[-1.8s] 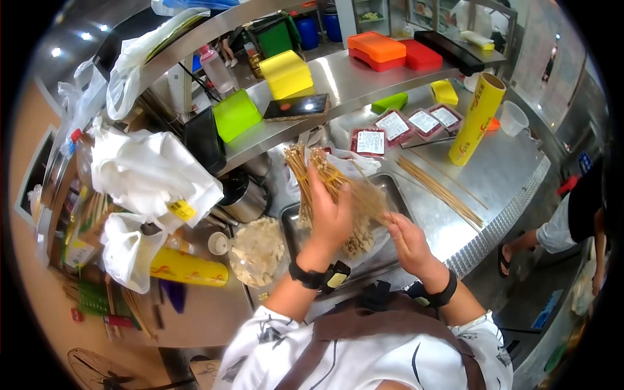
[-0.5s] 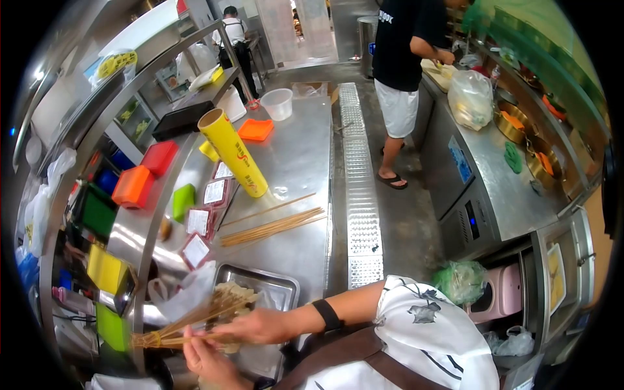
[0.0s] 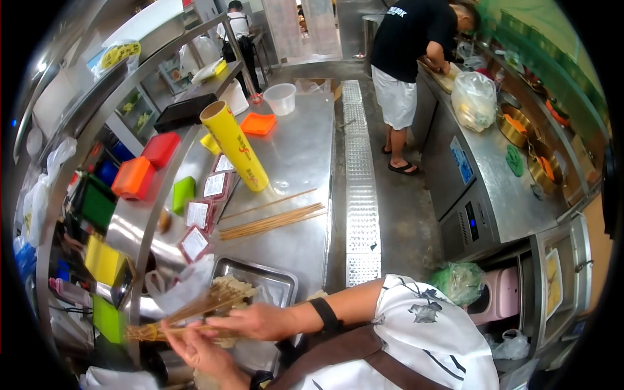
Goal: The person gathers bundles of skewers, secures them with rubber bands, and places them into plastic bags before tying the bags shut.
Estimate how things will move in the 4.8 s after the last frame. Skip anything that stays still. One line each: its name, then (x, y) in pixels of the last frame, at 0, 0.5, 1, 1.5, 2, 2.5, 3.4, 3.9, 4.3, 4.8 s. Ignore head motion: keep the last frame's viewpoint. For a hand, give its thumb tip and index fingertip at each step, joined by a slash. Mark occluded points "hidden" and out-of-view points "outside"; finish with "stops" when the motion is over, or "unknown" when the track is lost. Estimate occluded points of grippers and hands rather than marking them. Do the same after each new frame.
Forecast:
bundle of food skewers: (187, 332) (190, 335) (188, 332) (184, 334) (176, 331) (180, 329) (170, 324) (184, 323) (190, 319) (204, 331)
left hand: (190, 327)/(176, 316) (177, 329)/(148, 321) (185, 326)/(168, 315) (176, 343)/(157, 346) (147, 331)/(138, 320) (150, 329)/(139, 315) (167, 322)/(150, 316) (166, 308)/(155, 301) (181, 299)/(177, 299) (195, 300)/(180, 291)
right hand: (240, 329)/(209, 316) (241, 329)/(209, 316) (249, 330)/(216, 320) (240, 327)/(220, 323) (215, 328)/(197, 323) (213, 328)/(200, 321) (189, 325)/(193, 323) (191, 318)/(197, 312) (125, 309)/(114, 292) (138, 331)/(117, 307)

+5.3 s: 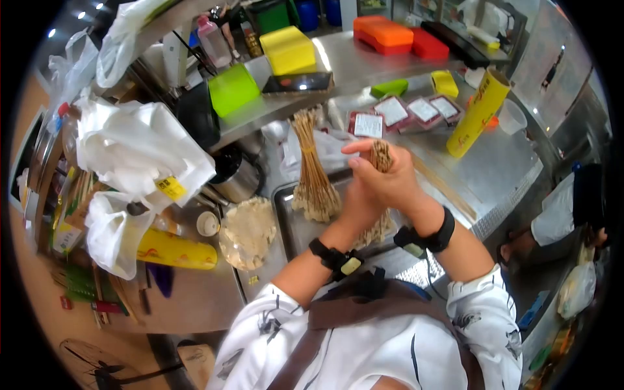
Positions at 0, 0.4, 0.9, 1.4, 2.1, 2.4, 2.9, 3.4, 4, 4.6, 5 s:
bundle of food skewers: (377, 195) (401, 190) (414, 171) (382, 185) (360, 175) (360, 175) (415, 191) (448, 244) (431, 259) (428, 263) (427, 265)
clear plastic bag: (378, 251) (378, 251) (355, 233) (337, 262) (283, 290) (268, 300) (281, 302) (421, 303) (472, 209) (440, 200) (419, 206)
left hand: (398, 187)/(393, 163) (357, 223)/(349, 197) (332, 260)/(330, 251) (313, 279)/(318, 274) (280, 284)/(285, 284) (279, 287)/(277, 283) (282, 297)/(278, 293) (353, 254)/(360, 227) (379, 209)/(380, 191) (368, 220)/(370, 211) (365, 213)/(362, 211)
right hand: (353, 161)/(348, 150) (411, 134)/(401, 131) (460, 134)/(453, 126) (391, 167)/(391, 155) (382, 188)/(396, 156) (355, 181)/(341, 162) (432, 188)/(427, 178) (449, 274)/(449, 259) (443, 278)/(440, 256) (442, 276)/(441, 258) (440, 289)/(436, 271)

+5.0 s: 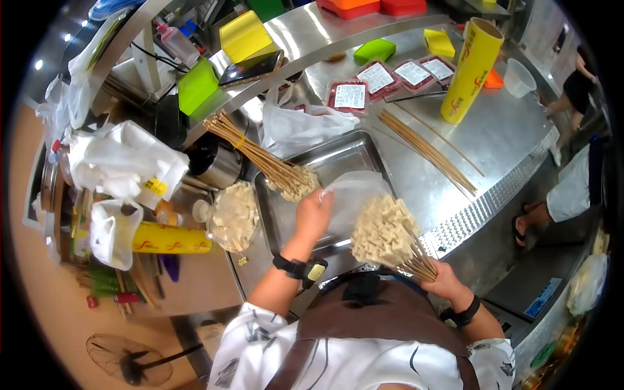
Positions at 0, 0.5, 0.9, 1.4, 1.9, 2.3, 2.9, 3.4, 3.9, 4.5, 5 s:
bundle of food skewers: (405, 252) (420, 261) (439, 257) (384, 223) (381, 217) (386, 196) (346, 202) (345, 208) (358, 203) (348, 210) (355, 227)
clear plastic bag: (355, 195) (352, 201) (352, 177) (354, 174) (346, 185) (359, 158) (335, 154) (345, 159) (357, 155) (360, 167) (353, 193)
left hand: (331, 194)/(329, 192) (318, 177)/(322, 188) (322, 167)/(328, 176) (327, 178)/(333, 181) (364, 213)/(372, 194) (345, 218)/(345, 202) (347, 202)/(346, 197) (348, 206)/(350, 200) (356, 205)/(366, 203) (355, 212)/(356, 211) (316, 217)/(307, 224)
right hand: (422, 278)/(419, 257) (435, 288)/(432, 266) (443, 288)/(443, 266) (406, 249)/(402, 227) (402, 244)/(401, 221) (389, 232)/(402, 203) (360, 226)/(365, 201) (393, 151)/(390, 147) (404, 139)/(407, 143) (400, 182)/(393, 174) (375, 243)/(380, 243)

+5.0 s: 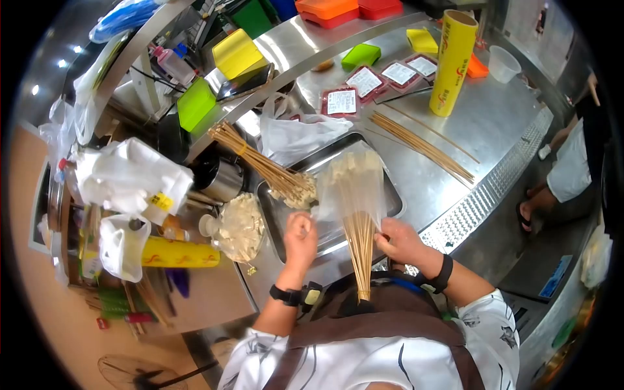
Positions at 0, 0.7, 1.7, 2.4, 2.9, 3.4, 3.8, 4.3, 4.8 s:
bundle of food skewers: (359, 224) (359, 224) (380, 223) (395, 232) (383, 229) (379, 215) (380, 211) (373, 213) (359, 221)
clear plastic bag: (351, 190) (350, 196) (356, 187) (374, 212) (356, 208) (347, 191) (353, 189) (358, 185) (354, 183)
left hand: (318, 217)/(310, 225) (321, 238)/(313, 242) (323, 213)/(308, 194) (330, 181)/(333, 179) (304, 177)/(310, 173) (355, 213)/(335, 184) (346, 199)/(347, 195) (363, 225)/(339, 209) (367, 225)/(365, 223)
right hand: (377, 235)/(382, 235) (386, 234)/(388, 229) (387, 259)/(386, 246) (414, 276)/(414, 253) (409, 270)/(408, 243) (406, 259)/(403, 231) (408, 256)/(406, 227) (396, 254)/(399, 220) (395, 188)/(404, 178)

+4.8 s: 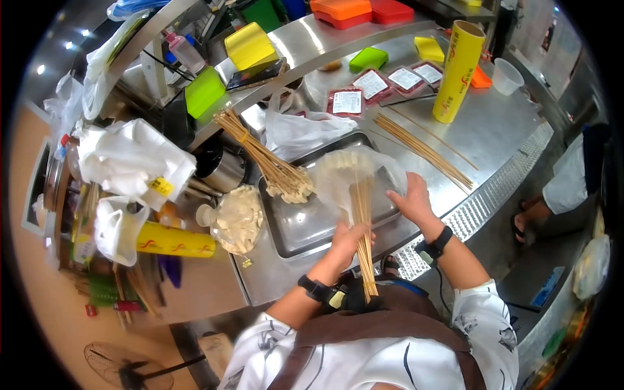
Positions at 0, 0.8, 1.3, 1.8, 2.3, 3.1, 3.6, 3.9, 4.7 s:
clear plastic bag: (357, 179) (357, 181) (355, 177) (356, 173) (359, 173) (350, 163) (348, 170) (349, 164) (350, 171)
left hand: (368, 221)/(366, 219) (347, 215)/(347, 213) (361, 219)/(369, 195) (360, 196)/(365, 197) (356, 202)/(357, 200) (350, 191)/(347, 190) (343, 200)/(335, 204) (338, 182)/(342, 187) (352, 190)/(351, 188)
right hand: (396, 187)/(406, 178) (362, 227)/(362, 222) (355, 217)/(356, 214) (369, 194)/(365, 188) (369, 206)/(371, 202) (358, 191)/(355, 186) (375, 184)/(375, 181) (356, 173)/(352, 178) (362, 188)/(363, 193)

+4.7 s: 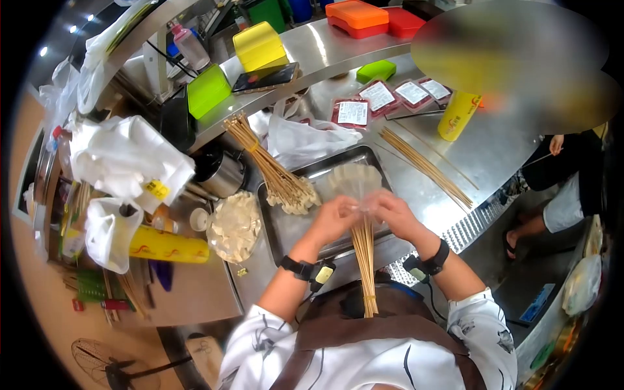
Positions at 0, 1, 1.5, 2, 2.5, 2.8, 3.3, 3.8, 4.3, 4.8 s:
left hand: (358, 207)/(358, 205) (354, 209)/(352, 208) (358, 201)/(357, 202) (348, 203)/(348, 202) (323, 215)/(322, 212) (260, 235)/(263, 235) (159, 212)/(154, 209) (117, 233)/(105, 234) (143, 211)/(128, 195) (118, 193)/(115, 189)
right hand: (370, 206)/(370, 212) (368, 207)/(365, 206) (362, 201)/(358, 201) (358, 202)/(358, 198) (360, 198)/(360, 192) (364, 213)/(365, 211) (353, 224)/(355, 224) (368, 228)/(369, 229) (362, 231)/(362, 230) (373, 235)/(375, 234)

